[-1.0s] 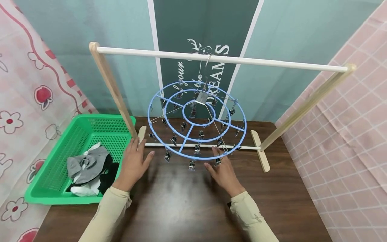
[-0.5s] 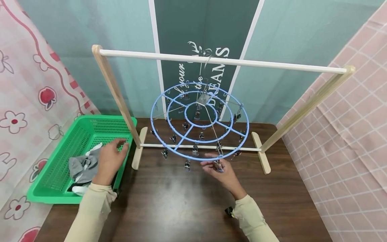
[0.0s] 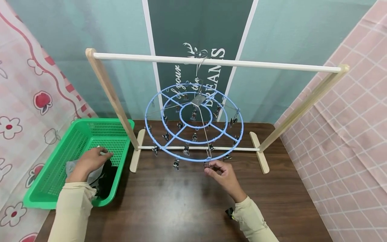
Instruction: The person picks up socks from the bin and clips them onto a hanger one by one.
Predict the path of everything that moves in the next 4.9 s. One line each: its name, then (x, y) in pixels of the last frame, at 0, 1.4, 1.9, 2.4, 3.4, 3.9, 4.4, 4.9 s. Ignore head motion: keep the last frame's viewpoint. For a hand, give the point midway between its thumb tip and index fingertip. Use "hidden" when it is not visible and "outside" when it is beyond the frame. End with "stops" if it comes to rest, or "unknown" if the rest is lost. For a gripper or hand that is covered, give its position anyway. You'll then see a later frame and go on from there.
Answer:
gray sock: (74, 167) (77, 166) (94, 163) (97, 160) (103, 152) (109, 151) (113, 155) (113, 159)
left hand: (112, 155) (109, 168) (100, 166) unknown

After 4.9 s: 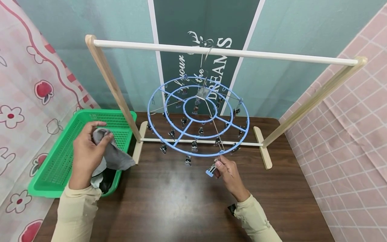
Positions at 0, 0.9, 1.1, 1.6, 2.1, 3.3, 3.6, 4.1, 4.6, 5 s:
gray sock: (115, 153) (110, 149) (116, 149) (124, 160) (139, 165) (155, 178) (160, 180) (177, 183) (188, 182) (194, 182)
left hand: (110, 131) (112, 143) (114, 143) (123, 153) (133, 168) (156, 168) (165, 170) (185, 177) (194, 179) (198, 176)

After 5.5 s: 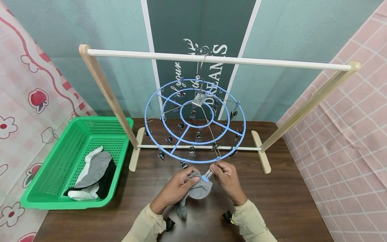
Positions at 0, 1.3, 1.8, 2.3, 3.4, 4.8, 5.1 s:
gray sock: (197, 190) (199, 187) (202, 188) (203, 187) (233, 159) stops
left hand: (204, 179) (206, 180) (209, 182) (209, 180) (168, 175) (99, 141) (104, 146)
right hand: (217, 172) (215, 174) (215, 173) (213, 170) (224, 170) (209, 169) (210, 171)

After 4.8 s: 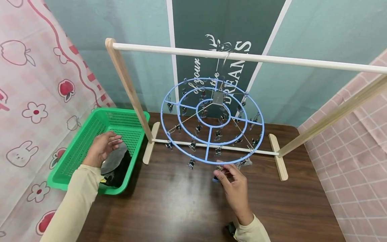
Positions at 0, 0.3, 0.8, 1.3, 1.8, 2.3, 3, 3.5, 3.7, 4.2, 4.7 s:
gray sock: (114, 159) (114, 159) (114, 156) (115, 156) (122, 150) (123, 146) (123, 142) stops
left hand: (115, 133) (121, 138) (115, 141) (117, 146) (120, 140) (122, 137) (120, 135) (120, 135) (120, 135) (122, 134) (125, 134)
right hand: (220, 170) (221, 172) (221, 173) (221, 176) (226, 175) stops

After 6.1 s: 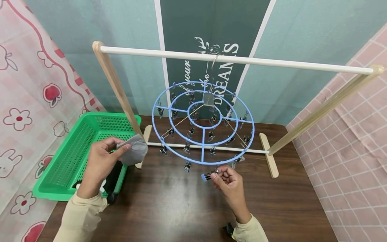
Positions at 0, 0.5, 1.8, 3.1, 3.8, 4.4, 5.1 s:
gray sock: (133, 151) (142, 161) (167, 187) (187, 192) (196, 194) (197, 195) (200, 196)
left hand: (131, 147) (139, 157) (171, 180) (192, 184) (203, 185) (206, 185) (207, 185)

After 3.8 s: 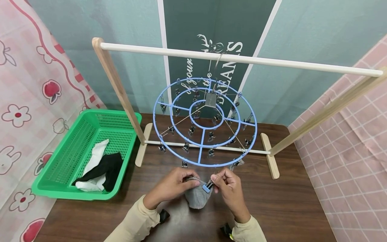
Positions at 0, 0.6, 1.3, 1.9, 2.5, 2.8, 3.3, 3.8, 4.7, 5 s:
gray sock: (197, 195) (198, 196) (201, 197) (201, 198) (201, 199) (202, 199) (206, 193) (208, 185) (212, 180) (214, 179)
left hand: (204, 186) (207, 186) (208, 186) (210, 185) (210, 189) (211, 192) (211, 192) (199, 189) (160, 165) (144, 152)
right hand: (219, 181) (218, 182) (219, 182) (219, 183) (217, 183) (216, 183) (214, 182) (214, 176) (221, 172) (224, 172)

